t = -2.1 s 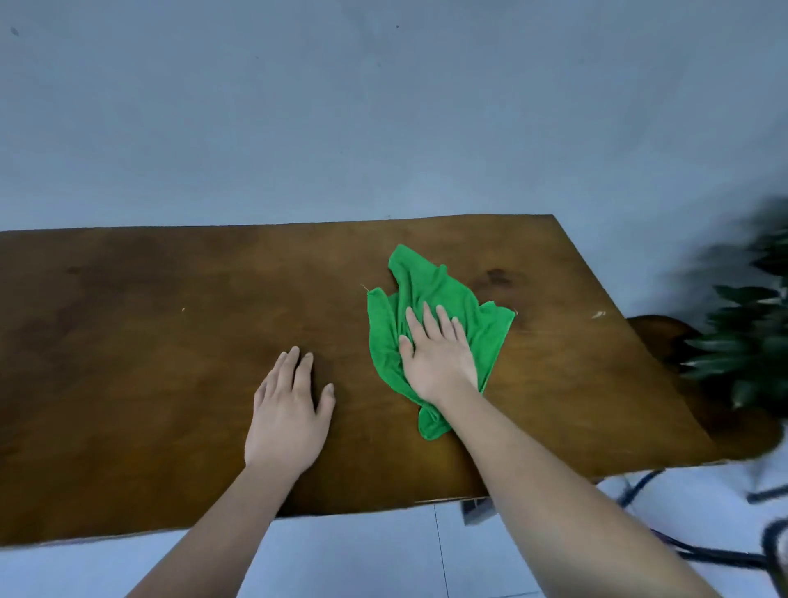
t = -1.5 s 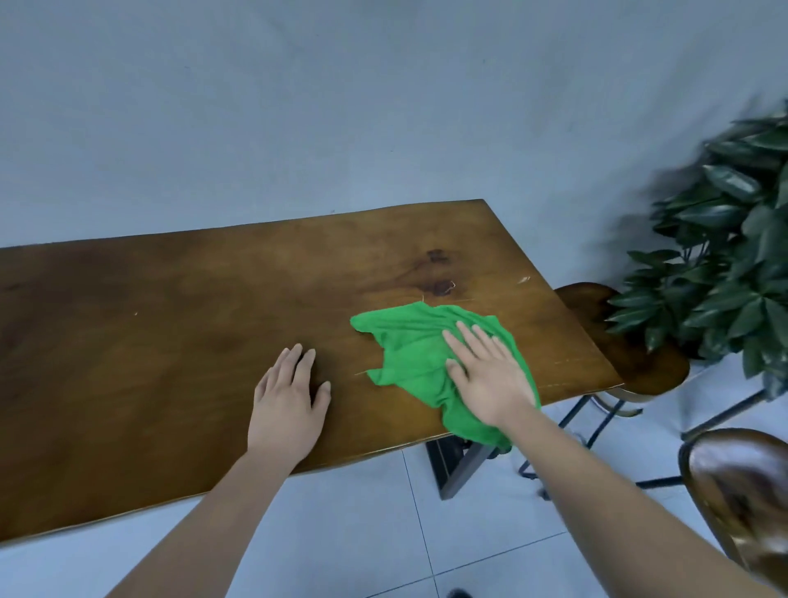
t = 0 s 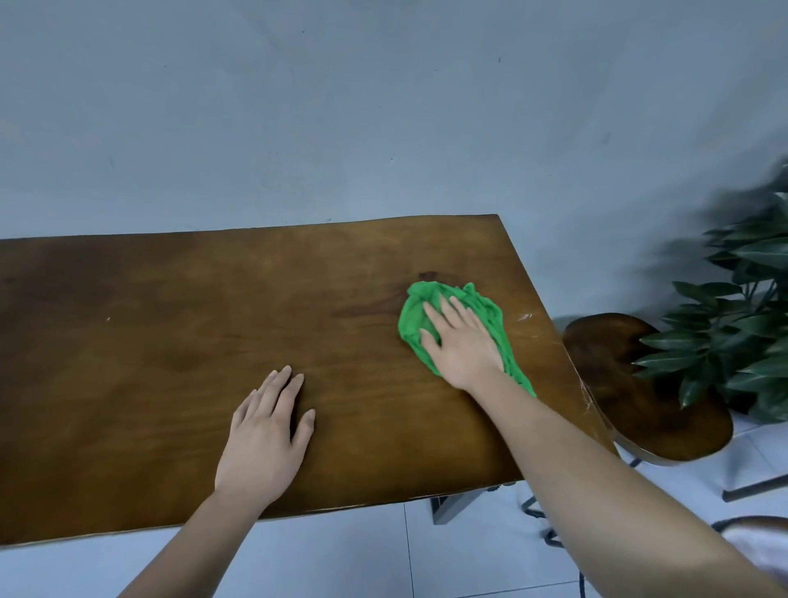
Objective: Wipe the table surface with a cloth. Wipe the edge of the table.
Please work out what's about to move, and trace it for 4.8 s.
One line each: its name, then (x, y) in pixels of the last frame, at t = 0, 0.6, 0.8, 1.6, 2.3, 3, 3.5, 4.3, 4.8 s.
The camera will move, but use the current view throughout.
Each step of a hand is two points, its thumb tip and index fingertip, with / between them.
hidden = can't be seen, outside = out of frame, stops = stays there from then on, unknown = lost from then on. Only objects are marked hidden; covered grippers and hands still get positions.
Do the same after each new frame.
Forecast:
green cloth: (453, 328) (559, 354) (579, 396) (664, 476) (625, 299) (589, 263) (558, 261) (514, 229) (565, 334)
left hand: (309, 404)/(298, 374) (405, 399)/(388, 366) (422, 404)/(404, 369) (675, 505)/(595, 370) (620, 306)/(629, 275) (582, 254)/(566, 243) (552, 258)/(556, 252) (513, 262)/(494, 249) (511, 264)/(493, 251)
right hand: (423, 325)/(430, 298) (567, 369)/(569, 351) (595, 395)/(589, 407) (682, 400)/(659, 400) (636, 294)/(623, 279) (598, 248)/(584, 248) (555, 278)/(550, 259) (517, 228)/(511, 218) (565, 350)/(564, 319)

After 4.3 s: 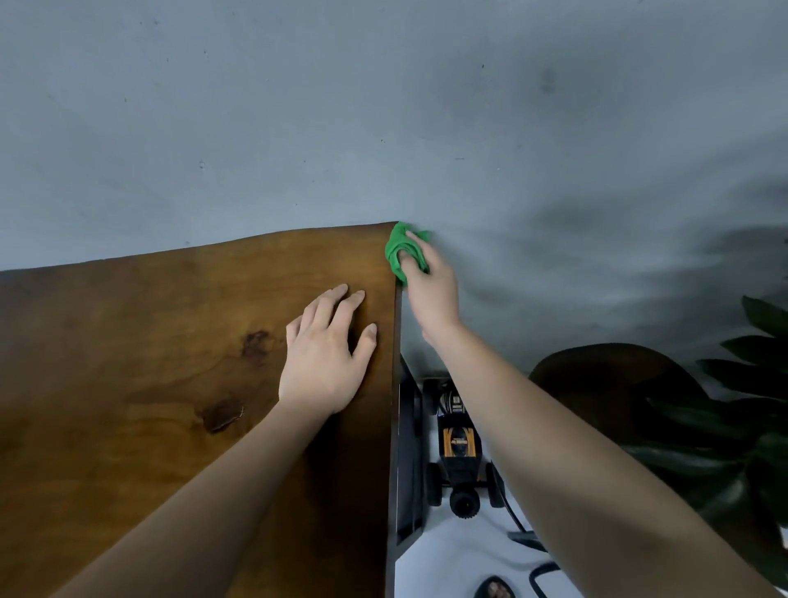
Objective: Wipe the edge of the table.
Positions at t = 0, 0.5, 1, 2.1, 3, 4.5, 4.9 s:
green cloth: (405, 250) (401, 465) (400, 287) outside (396, 497) outside outside
left hand: (368, 321)/(358, 293) (367, 323)/(355, 295) (365, 322)/(355, 294) (338, 572)/(347, 499) outside/(329, 538) outside outside
right hand: (404, 252)/(406, 231) (399, 489)/(399, 442) (399, 287)/(398, 263) outside (390, 504)/(397, 458) outside outside

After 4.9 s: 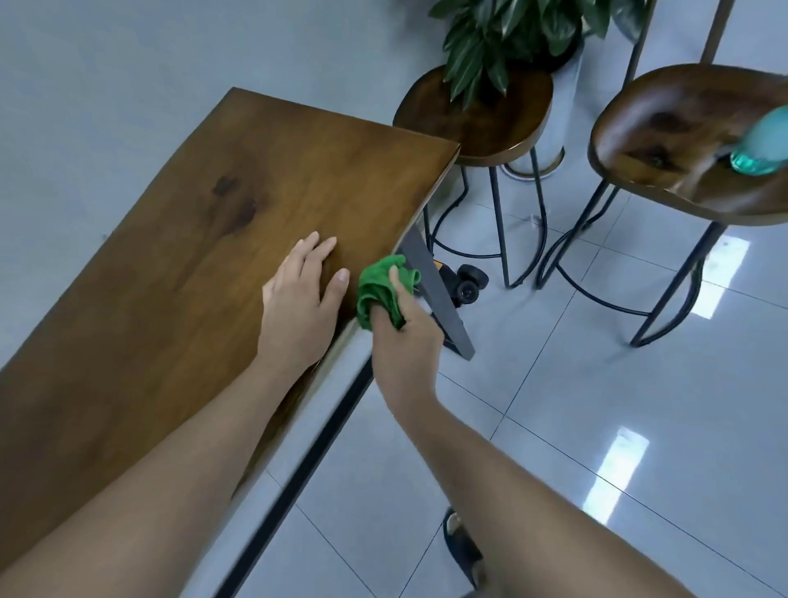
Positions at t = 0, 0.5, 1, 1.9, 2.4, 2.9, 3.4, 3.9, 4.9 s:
green cloth: (384, 290) (435, 206) (305, 426) (315, 406) (320, 401) outside (249, 499) outside outside
left hand: (339, 269)/(330, 240) (338, 264)/(332, 237) (283, 344)/(283, 305) (190, 493)/(204, 436) (190, 492)/(205, 436) (191, 494)/(206, 438) (193, 491)/(206, 438) (188, 500)/(195, 448) outside
right hand: (377, 310)/(390, 269) (433, 221)/(428, 214) (303, 447)/(315, 402) (312, 433)/(310, 394) (314, 425)/(323, 380) outside (248, 528)/(246, 481) outside outside

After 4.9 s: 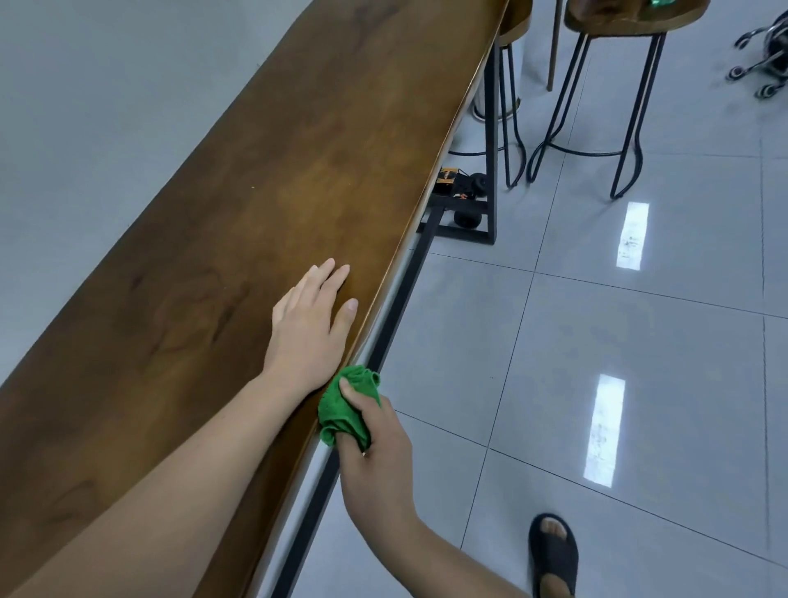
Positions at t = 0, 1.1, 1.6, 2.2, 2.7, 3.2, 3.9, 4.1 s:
green cloth: (347, 406) (361, 381) (434, 205) (382, 326) outside outside (274, 577) outside
left hand: (349, 296)/(344, 264) (348, 291)/(342, 261) (354, 284)/(343, 260) (286, 413)/(280, 365) outside/(161, 583) outside/(161, 594) outside/(160, 597) outside/(164, 596)
right hand: (350, 431)/(340, 380) (366, 408)/(354, 352) (438, 230)/(434, 188) (388, 353)/(382, 300) outside outside outside/(270, 546) outside

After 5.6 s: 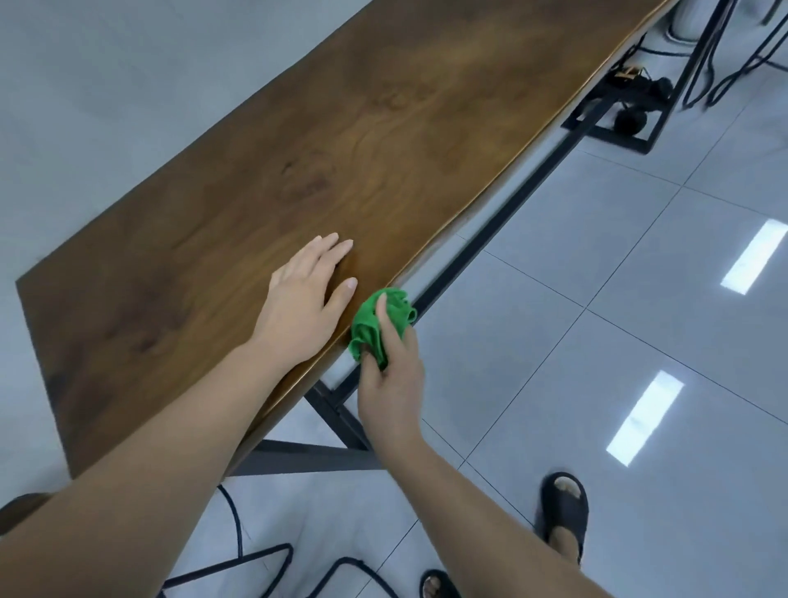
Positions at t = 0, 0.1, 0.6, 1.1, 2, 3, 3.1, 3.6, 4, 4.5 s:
green cloth: (382, 324) (341, 373) (435, 261) (434, 261) (433, 264) (217, 498) (257, 457) (276, 442) (149, 579) outside
left hand: (349, 275)/(346, 239) (344, 274)/(341, 241) (343, 271)/(343, 242) (345, 271)/(344, 242) (270, 317)/(267, 287) (158, 431)/(158, 395) (158, 430)/(160, 395) (132, 433)/(140, 408) (88, 444)/(102, 420) outside
right hand: (373, 356)/(380, 296) (335, 405)/(339, 343) (426, 295)/(442, 239) (423, 297)/(439, 241) (425, 294)/(439, 241) (216, 524)/(201, 487) (255, 483)/(244, 445) (270, 463)/(267, 438) (140, 597)/(130, 583) outside

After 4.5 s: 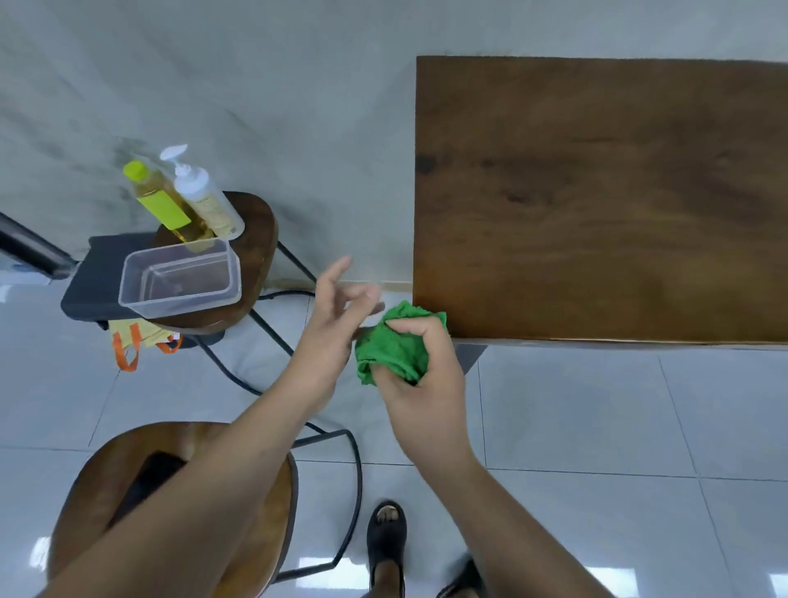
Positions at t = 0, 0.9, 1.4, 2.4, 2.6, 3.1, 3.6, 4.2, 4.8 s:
green cloth: (398, 344) (351, 237) (379, 155) (406, 160) (407, 188) (409, 99) (407, 132) (403, 259) (401, 323)
left hand: (375, 283)/(355, 257) (347, 240)/(340, 232) (369, 153)/(371, 155) (402, 166)/(409, 152) (402, 199)/(405, 183) (397, 112)/(404, 93) (398, 144)/(406, 123) (396, 272)/(404, 248) (391, 338)/(400, 312)
right hand: (378, 365)/(391, 328) (433, 194)/(409, 168) (440, 111)/(446, 90) (439, 109)/(447, 93) (439, 108)/(447, 93) (440, 110)/(447, 93) (440, 110)/(447, 95) (430, 168)/(434, 148) (428, 180)/(434, 158)

